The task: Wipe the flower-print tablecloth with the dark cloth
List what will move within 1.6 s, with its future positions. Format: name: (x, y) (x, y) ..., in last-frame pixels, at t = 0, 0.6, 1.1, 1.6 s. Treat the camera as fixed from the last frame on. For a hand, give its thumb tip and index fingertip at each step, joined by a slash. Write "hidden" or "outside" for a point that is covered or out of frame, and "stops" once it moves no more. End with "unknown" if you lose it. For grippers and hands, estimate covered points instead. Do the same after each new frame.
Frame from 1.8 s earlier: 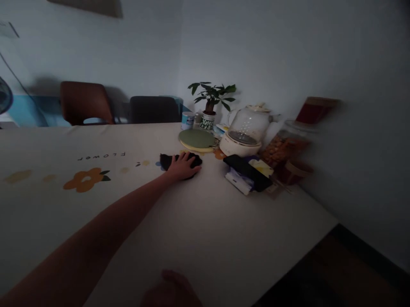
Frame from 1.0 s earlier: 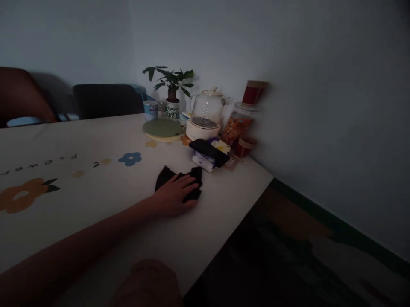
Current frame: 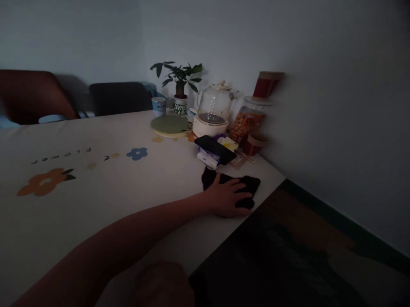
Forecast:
dark wiping cloth: (231, 187) (149, 175) hidden hidden
left hand: (252, 215)/(252, 195) (159, 185)/(162, 170) unknown
right hand: outside/(123, 306) (133, 304)/outside (135, 292)/outside (127, 297)/outside

